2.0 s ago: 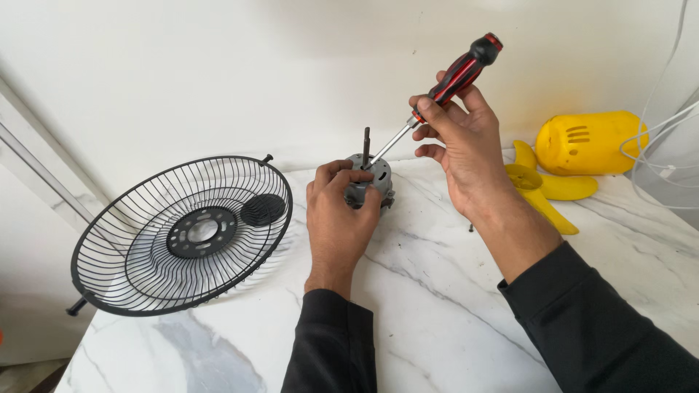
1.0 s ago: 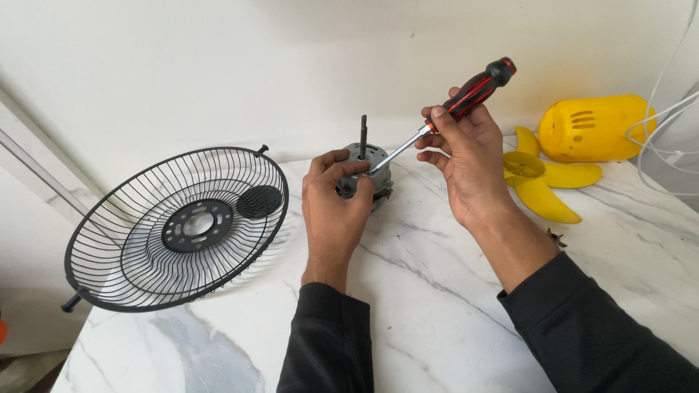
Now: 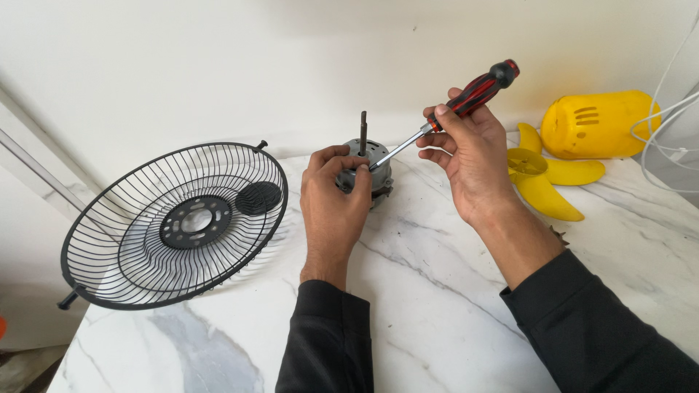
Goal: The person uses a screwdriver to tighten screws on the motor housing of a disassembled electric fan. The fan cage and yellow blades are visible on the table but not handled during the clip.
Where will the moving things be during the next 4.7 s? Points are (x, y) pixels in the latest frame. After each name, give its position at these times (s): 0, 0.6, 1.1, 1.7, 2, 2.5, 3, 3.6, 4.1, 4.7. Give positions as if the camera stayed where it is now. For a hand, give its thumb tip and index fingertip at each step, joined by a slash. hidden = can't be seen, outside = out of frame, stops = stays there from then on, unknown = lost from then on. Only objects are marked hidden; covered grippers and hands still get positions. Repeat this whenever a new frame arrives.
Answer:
red and black screwdriver: (439, 120) (440, 139) (448, 149) (417, 163) (416, 164) (412, 167) (414, 163) (422, 157) stops
left hand: (363, 172)/(366, 167) (364, 179)/(366, 171) (367, 174)/(365, 170) (373, 173)/(366, 170) (372, 172)/(365, 171) (374, 169)/(366, 169) (374, 182)/(373, 169) (374, 180)/(369, 169) (379, 177)/(364, 178) (379, 178)/(371, 167)
right hand: (442, 109)/(449, 92) (452, 123)/(449, 118) (453, 127)/(448, 129) (417, 142)/(412, 144) (415, 143)/(409, 145) (413, 148)/(404, 150) (417, 143)/(407, 142) (429, 148)/(420, 136) (432, 142)/(430, 136) (430, 140)/(430, 140)

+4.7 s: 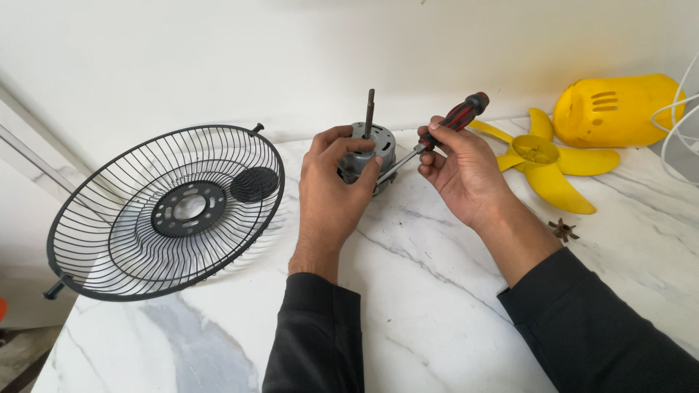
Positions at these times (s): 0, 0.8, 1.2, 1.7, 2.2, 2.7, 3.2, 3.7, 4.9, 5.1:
right hand: (434, 124)/(434, 124) (425, 122)/(420, 132) (425, 121)/(421, 131) (422, 124)/(419, 131) (426, 124)/(422, 131) (428, 124)/(424, 131) (428, 124)/(426, 131) (436, 121)/(430, 128) stops

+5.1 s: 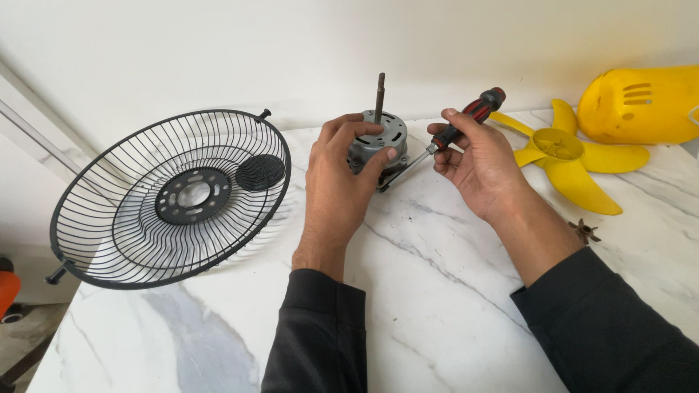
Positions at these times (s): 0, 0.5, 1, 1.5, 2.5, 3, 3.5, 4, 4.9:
red and black screwdriver: (442, 139) (444, 138) (444, 139) (445, 140) (442, 141) (453, 141) (470, 130) (456, 142) (422, 185)
grey metal fan motor: (378, 142) (379, 142) (379, 143) (378, 143) (380, 142) (373, 142) (374, 142) (364, 141) (361, 142)
left hand: (394, 154)/(379, 139) (398, 152)/(386, 139) (397, 156)/(380, 146) (398, 156)/(376, 149) (391, 150)/(375, 138) (365, 146)/(355, 132) (352, 134)/(336, 139) (376, 161)/(326, 120) (396, 168)/(329, 122)
right hand: (450, 113)/(448, 120) (449, 113)/(448, 120) (451, 114)/(449, 121) (451, 112)/(448, 120) (449, 114)/(445, 122) (471, 99)/(452, 105) (501, 87)/(487, 96) (447, 114)/(458, 112) (494, 147)/(510, 134)

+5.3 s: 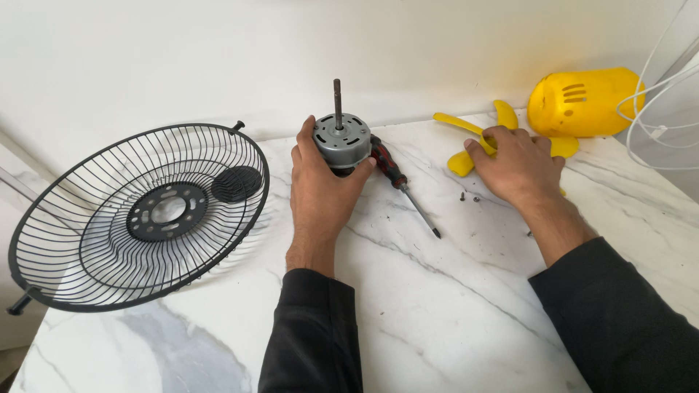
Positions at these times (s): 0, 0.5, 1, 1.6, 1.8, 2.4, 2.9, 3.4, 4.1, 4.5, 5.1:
yellow five-blade fan propeller: (500, 143) (474, 142) (465, 120) (432, 78) (454, 79) (469, 85) (464, 108) (476, 126) (477, 123) (471, 135) (474, 140)
left hand: (372, 164)/(307, 122) (367, 165)/(309, 117) (375, 171)/(301, 122) (368, 169)/(310, 128) (367, 170)/(310, 126) (363, 173)/(314, 122) (366, 171)/(310, 123) (360, 138)/(317, 103) (468, 201)/(464, 192) (457, 198)/(454, 194) (448, 189)/(445, 162)
right hand: (472, 148)/(488, 138) (463, 169)/(461, 139) (447, 142)/(453, 118) (457, 84)/(451, 71) (484, 86)/(468, 80) (500, 91)/(479, 87) (483, 101)/(479, 100) (488, 118)/(491, 113) (498, 116)/(511, 114) (487, 138)/(546, 112) (455, 127)/(467, 112)

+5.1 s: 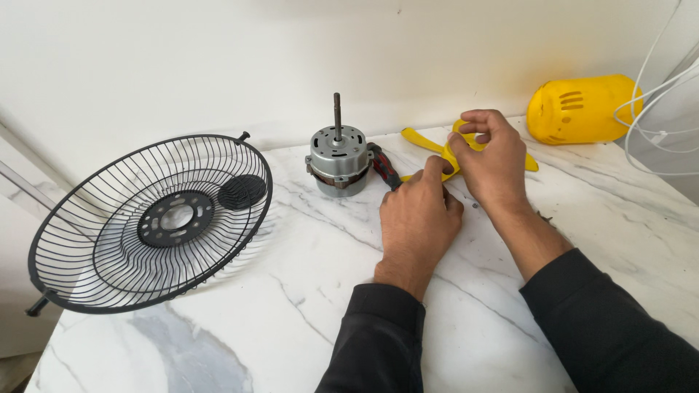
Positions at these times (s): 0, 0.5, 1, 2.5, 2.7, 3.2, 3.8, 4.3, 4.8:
grey metal fan motor: (340, 157) (340, 157) (340, 157) (359, 162) stops
left hand: (447, 199)/(444, 172) (414, 151)/(384, 142) (402, 141)/(391, 141) (379, 178)/(333, 137) (382, 180)/(336, 136) (381, 176)/(350, 145) (382, 180)/(352, 146) (390, 172)/(355, 147) (384, 171)/(354, 141)
right hand: (454, 137)/(466, 122) (425, 145)/(410, 143) (429, 140)/(423, 135) (393, 146)/(392, 141) (387, 149)/(386, 142) (379, 152)/(379, 143) (387, 154)/(380, 147) stops

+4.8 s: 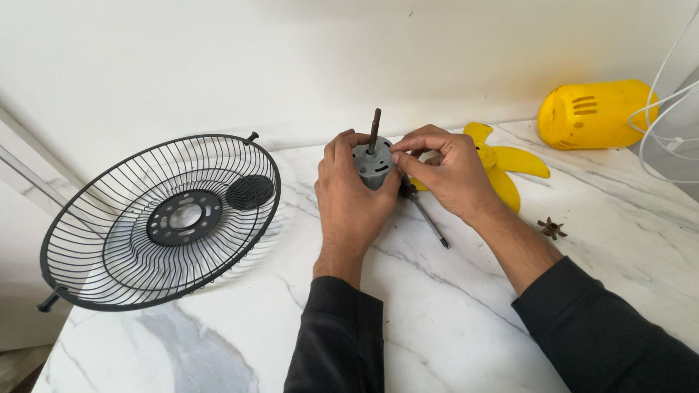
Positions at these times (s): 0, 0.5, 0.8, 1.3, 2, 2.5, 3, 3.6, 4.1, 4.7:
left hand: (395, 172)/(365, 142) (386, 168)/(370, 132) (388, 166)/(375, 154) (393, 163)/(379, 160) (388, 165)/(379, 163) (387, 165)/(374, 163) (387, 168)/(377, 163) (387, 171)/(377, 158) (383, 178)/(366, 153) (385, 175)/(373, 159)

